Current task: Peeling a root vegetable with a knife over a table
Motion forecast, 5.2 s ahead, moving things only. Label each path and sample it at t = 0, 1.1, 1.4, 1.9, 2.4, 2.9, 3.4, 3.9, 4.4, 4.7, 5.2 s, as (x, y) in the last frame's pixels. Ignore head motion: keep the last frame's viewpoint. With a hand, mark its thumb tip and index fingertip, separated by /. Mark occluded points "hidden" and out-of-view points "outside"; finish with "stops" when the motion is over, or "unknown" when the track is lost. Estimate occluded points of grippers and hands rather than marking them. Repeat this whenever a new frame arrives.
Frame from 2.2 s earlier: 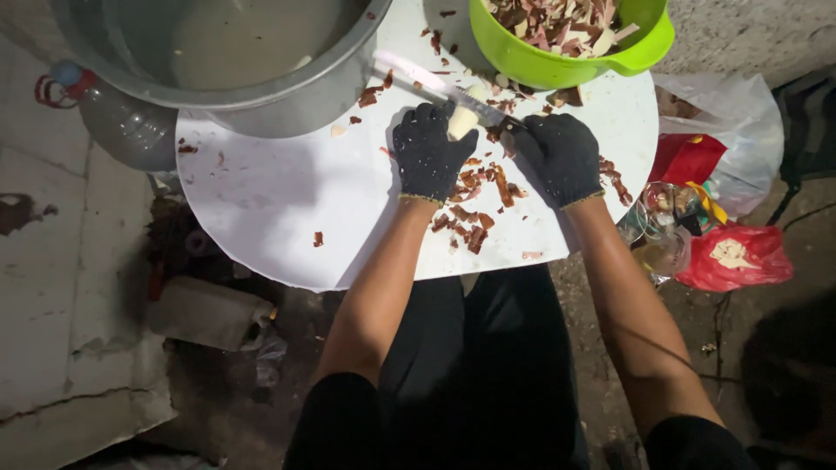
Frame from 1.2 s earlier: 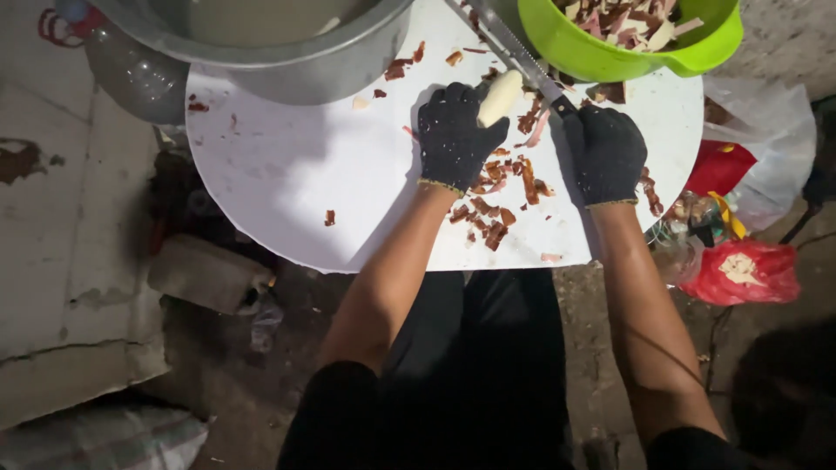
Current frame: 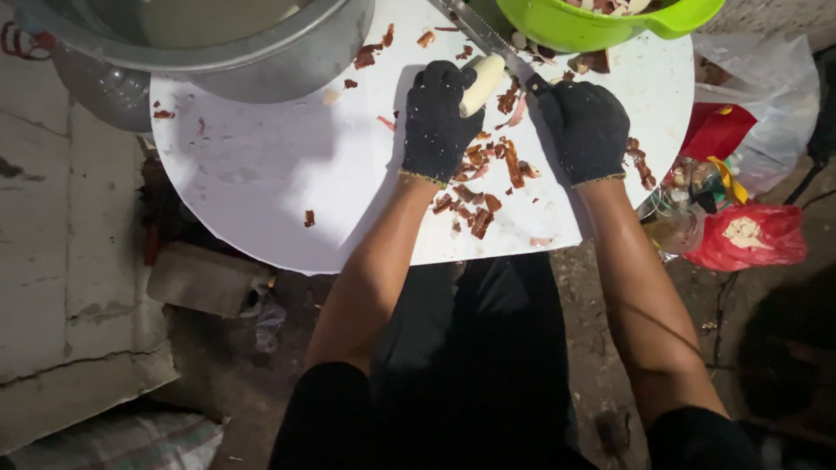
pale peeled root vegetable: (483, 84) (486, 84) (493, 81) (491, 78) (485, 78) (479, 77) (472, 76) (470, 70) (474, 72) (475, 73) (483, 71)
left hand: (474, 104)/(470, 78) (471, 105)/(479, 74) (468, 114)/(485, 78) (480, 108)/(472, 79) (478, 108)/(472, 81) (471, 101)/(464, 80) (472, 91)/(460, 75) (469, 83)/(456, 72) (472, 91)/(462, 67) (468, 99)/(460, 73) (459, 103)/(471, 78)
right hand: (544, 93)/(550, 102) (542, 92)/(549, 118) (552, 90)/(559, 102) (553, 89)/(560, 102) (549, 88)/(553, 95) (546, 91)/(549, 105) (537, 98)/(545, 124) (532, 93)/(536, 116) (548, 89)/(552, 112) stops

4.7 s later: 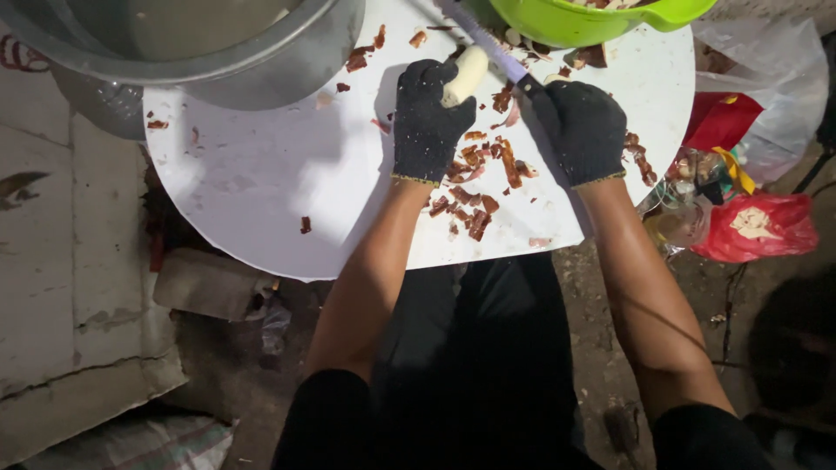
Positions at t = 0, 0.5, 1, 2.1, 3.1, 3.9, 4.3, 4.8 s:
right hand: (538, 90)/(545, 113) (541, 90)/(550, 108) (546, 88)/(546, 95) (540, 88)/(551, 113) (517, 97)/(536, 114) (541, 92)/(544, 100) (533, 91)/(544, 105) (533, 90)/(543, 113)

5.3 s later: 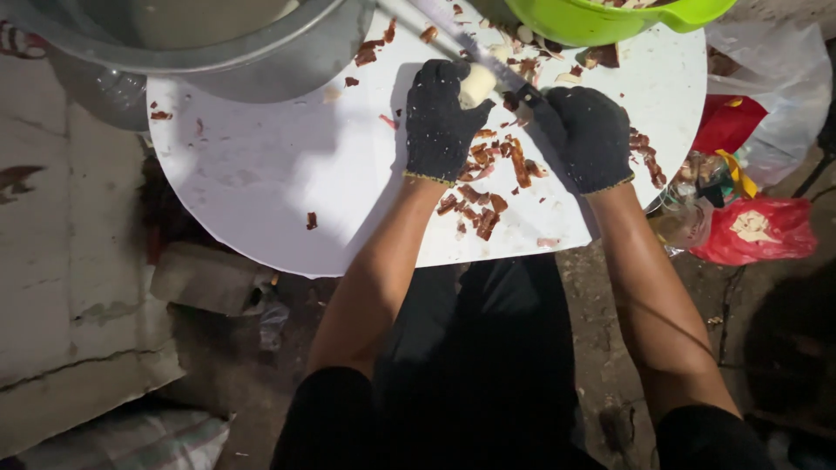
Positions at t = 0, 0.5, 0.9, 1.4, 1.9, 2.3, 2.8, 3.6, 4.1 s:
pale peeled root vegetable: (481, 80) (481, 76) (482, 80) (482, 73) (475, 67) (471, 72) (474, 67) (474, 65) (479, 62)
long knife with black handle: (478, 55) (479, 56) (480, 55) (508, 41) (508, 40) (487, 51) (506, 40) (507, 44) (513, 40)
left hand: (485, 99)/(465, 73) (468, 100)/(472, 66) (467, 96)/(474, 75) (481, 98)/(462, 73) (481, 87)/(454, 59) (484, 89)/(456, 77) (473, 91)/(457, 56) (488, 76)/(446, 67) (478, 83)/(455, 66)
right hand: (527, 102)/(537, 128) (541, 97)/(545, 116) (538, 97)/(537, 110) (549, 86)/(558, 115) (551, 86)/(555, 112) (532, 97)/(533, 123) (551, 88)/(558, 117) (552, 90)/(557, 116) (551, 89)/(561, 111)

